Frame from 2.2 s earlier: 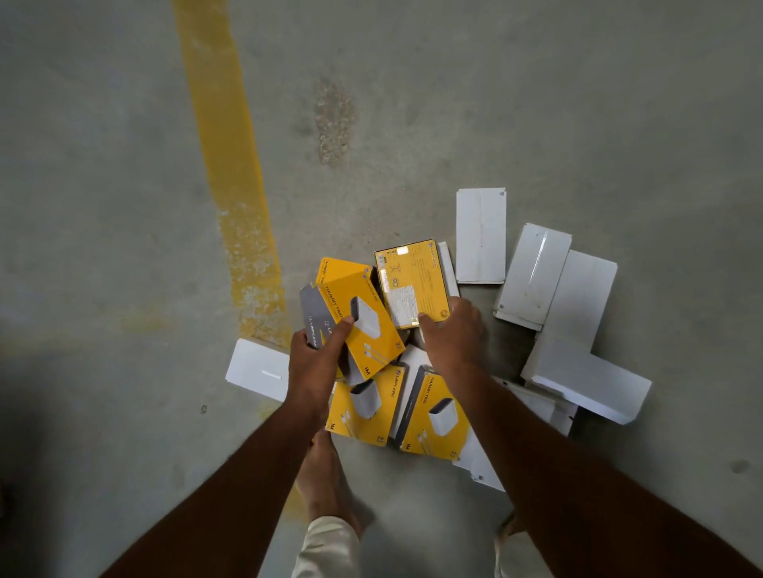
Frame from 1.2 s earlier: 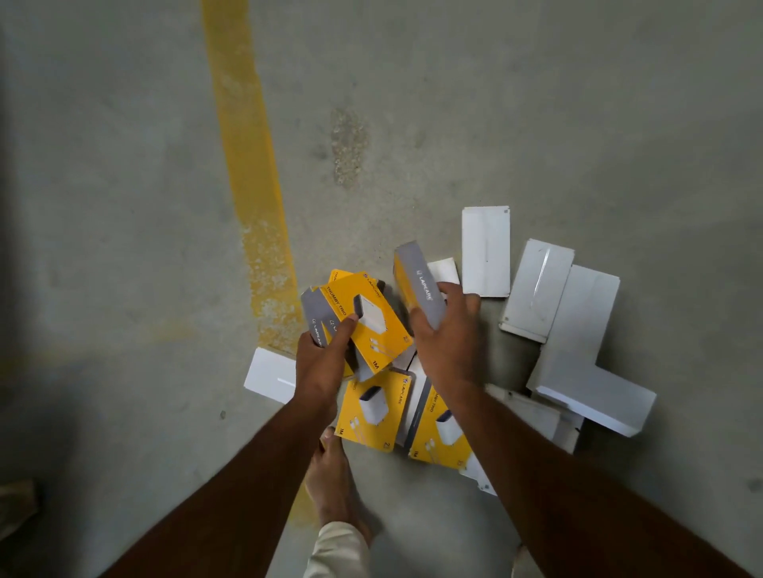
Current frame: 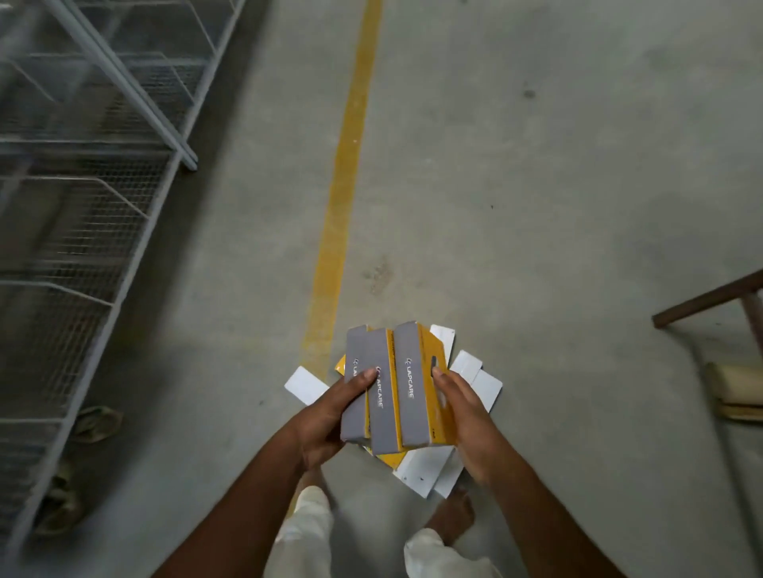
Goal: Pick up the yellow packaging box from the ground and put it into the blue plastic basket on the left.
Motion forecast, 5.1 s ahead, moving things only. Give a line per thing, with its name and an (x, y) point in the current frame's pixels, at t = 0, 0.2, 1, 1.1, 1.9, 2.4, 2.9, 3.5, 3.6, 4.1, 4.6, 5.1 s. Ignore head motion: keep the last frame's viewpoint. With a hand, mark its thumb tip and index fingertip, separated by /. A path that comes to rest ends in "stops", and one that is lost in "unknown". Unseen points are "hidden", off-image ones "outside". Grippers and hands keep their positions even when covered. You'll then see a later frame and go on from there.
yellow and grey box: (355, 384) (295, 418) hidden hidden hidden hidden hidden hidden hidden hidden hidden hidden
yellow and grey box: (381, 391) (341, 414) outside outside outside hidden hidden outside outside outside outside outside
yellow and grey box: (421, 384) (394, 396) outside outside outside outside hidden outside outside outside hidden hidden
left hand: (381, 376)/(391, 375) (346, 411)/(362, 383) outside outside unknown
right hand: (429, 368)/(421, 365) (402, 378)/(409, 350) outside outside outside unknown

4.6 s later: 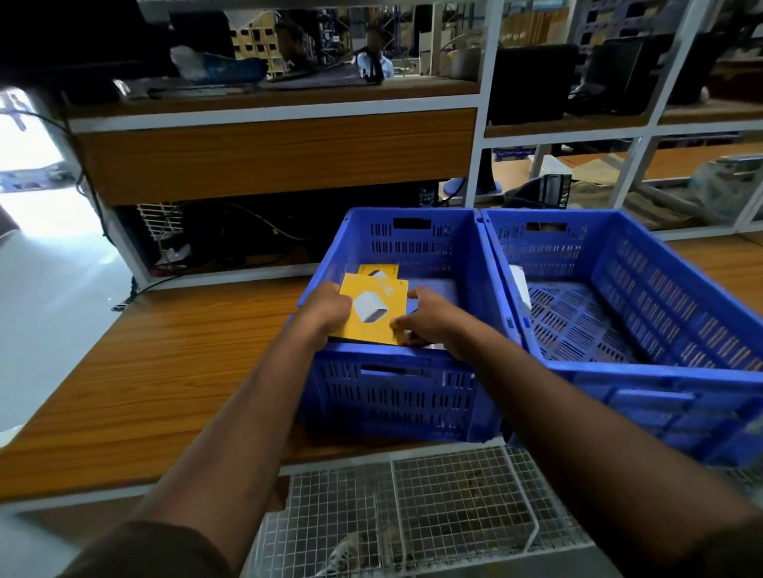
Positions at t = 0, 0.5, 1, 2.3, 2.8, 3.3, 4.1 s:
yellow and grey box: (372, 309) (343, 338) (343, 338) hidden hidden hidden hidden
yellow and grey box: (421, 334) (392, 332) (392, 332) hidden hidden hidden hidden
left hand: (345, 298)/(346, 300) (372, 291)/(369, 280) (468, 346)/(468, 335) unknown
right hand: (393, 324)/(402, 304) (396, 310)/(396, 311) (480, 356)/(482, 350) unknown

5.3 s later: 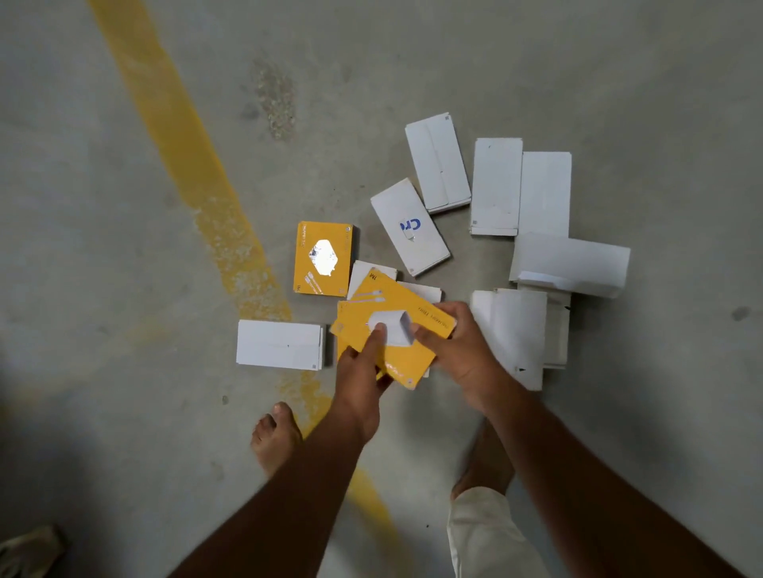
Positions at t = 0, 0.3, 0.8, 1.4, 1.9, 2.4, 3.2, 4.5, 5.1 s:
yellow charger box: (355, 328) (381, 335) (385, 331) (353, 308) (290, 307) (295, 267) (223, 260) hidden hidden
yellow charger box: (393, 327) (335, 350) (342, 354) (271, 336) (235, 300) (303, 305) (95, 245) hidden hidden
yellow charger box: (323, 259) (323, 259) (323, 259) (323, 259) (323, 259) (323, 239) (293, 140) hidden hidden
left hand: (382, 328)/(382, 321) (316, 337)/(323, 343) (316, 344)/(329, 343) (245, 310)/(265, 321) (269, 295)/(275, 295) (272, 253)/(290, 251) (112, 202)/(187, 223) unknown
right hand: (410, 323)/(428, 311) (406, 337)/(407, 342) (372, 331)/(394, 315) (362, 293)/(366, 274) (325, 283)/(336, 271) (332, 255)/(335, 228) (328, 138)/(361, 59) unknown

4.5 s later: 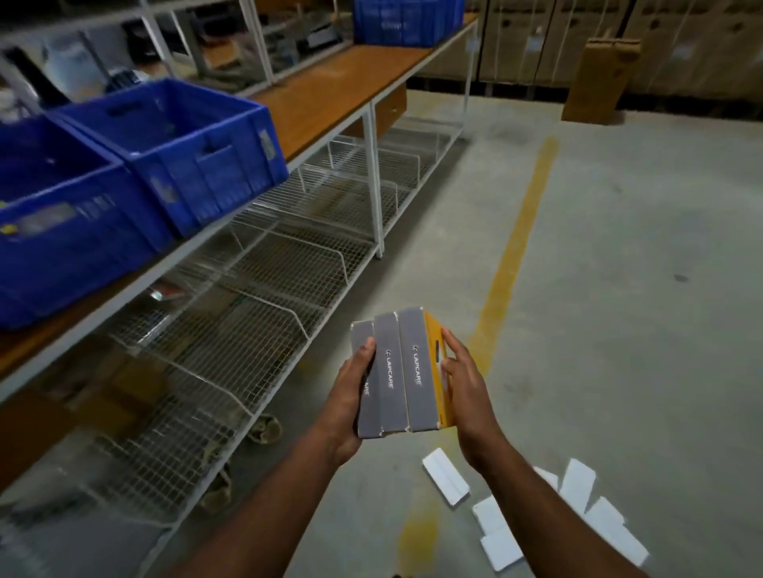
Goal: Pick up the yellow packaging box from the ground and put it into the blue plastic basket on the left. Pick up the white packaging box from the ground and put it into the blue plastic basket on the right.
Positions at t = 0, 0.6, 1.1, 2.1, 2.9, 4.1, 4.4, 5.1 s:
yellow charger box: (390, 373) (241, 330) (142, 238) (5, 161) (29, 193) hidden hidden hidden
yellow charger box: (365, 379) (213, 340) (115, 246) outside outside outside outside hidden
yellow charger box: (424, 369) (268, 318) (170, 220) (17, 132) (39, 165) (9, 161) (9, 161) hidden
left hand: (374, 342)/(396, 349) (218, 302)/(244, 308) (127, 213)/(136, 225) outside outside (19, 161)/(13, 149) (103, 159)/(100, 143) (307, 268)/(313, 250)
right hand: (445, 359)/(441, 327) (284, 302)/(283, 279) (175, 199)/(179, 190) outside/(40, 107) (38, 149)/(41, 125) (33, 148)/(27, 143) (114, 154)/(111, 146) (313, 270)/(323, 255)

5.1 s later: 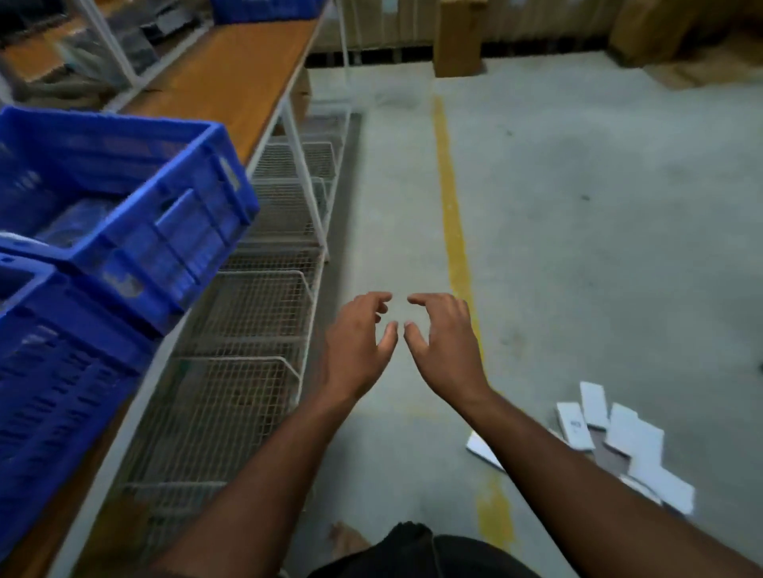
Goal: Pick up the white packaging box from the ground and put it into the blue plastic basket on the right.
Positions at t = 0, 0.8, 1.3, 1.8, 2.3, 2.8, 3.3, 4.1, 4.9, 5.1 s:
white box: (665, 486) (665, 486) (665, 486) (665, 486) (665, 486) (660, 477) (639, 445) (616, 444) (585, 421) (578, 421)
white box: (647, 445) (647, 445) (647, 445) (647, 445) (647, 445) (647, 445) (647, 445) (656, 442) (603, 428) (597, 429)
left hand: (394, 323)/(389, 297) (705, 419)/(708, 396) outside outside (699, 460)/(688, 449) (656, 474)/(641, 461) (642, 438)/(631, 437) (619, 437)/(603, 437) (605, 426)/(581, 424) (599, 427)/(576, 424)
right hand: (410, 324)/(410, 301) (727, 434)/(733, 415) outside outside (710, 462)/(712, 454) (655, 484)/(665, 473) (658, 459)/(660, 460) (655, 454)/(677, 454) (604, 430)/(630, 426) (599, 433)/(631, 426)

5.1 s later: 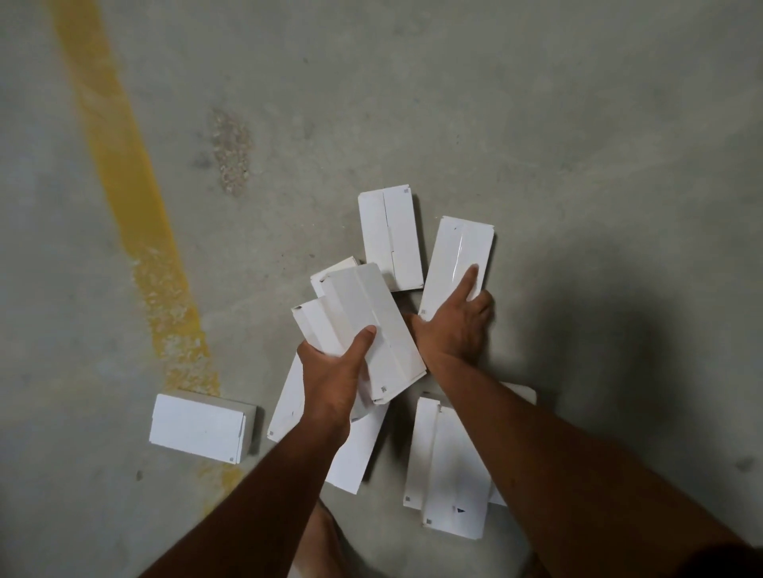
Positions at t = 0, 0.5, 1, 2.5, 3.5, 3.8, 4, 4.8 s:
white box: (320, 331) (289, 323) hidden hidden hidden hidden hidden hidden
white box: (374, 330) (340, 303) hidden hidden hidden hidden hidden hidden
white taped box: (457, 268) (406, 287) hidden hidden hidden hidden hidden hidden
left hand: (371, 329)/(331, 331) (331, 291)/(304, 308) unknown
right hand: (408, 312)/(477, 268) (394, 367)/(444, 270) unknown

